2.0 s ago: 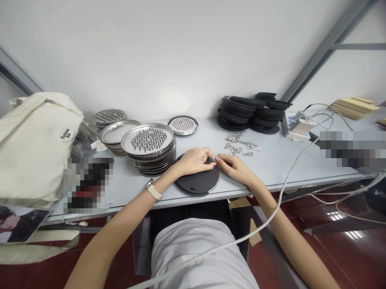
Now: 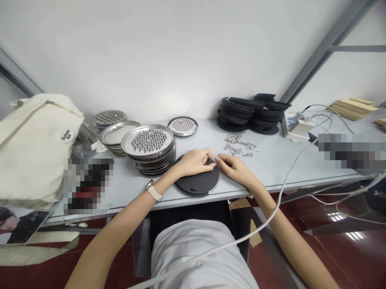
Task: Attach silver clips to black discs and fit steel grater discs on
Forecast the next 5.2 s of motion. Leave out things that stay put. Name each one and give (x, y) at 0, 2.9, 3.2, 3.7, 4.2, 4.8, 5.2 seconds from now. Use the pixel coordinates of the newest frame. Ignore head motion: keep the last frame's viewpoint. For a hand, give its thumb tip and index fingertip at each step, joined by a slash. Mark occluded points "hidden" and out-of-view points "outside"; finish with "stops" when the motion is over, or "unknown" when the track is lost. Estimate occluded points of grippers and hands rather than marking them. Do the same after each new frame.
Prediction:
left hand: (214, 165)/(211, 161) (189, 227)/(231, 240) (211, 170)/(212, 157) (215, 166)/(210, 163) stops

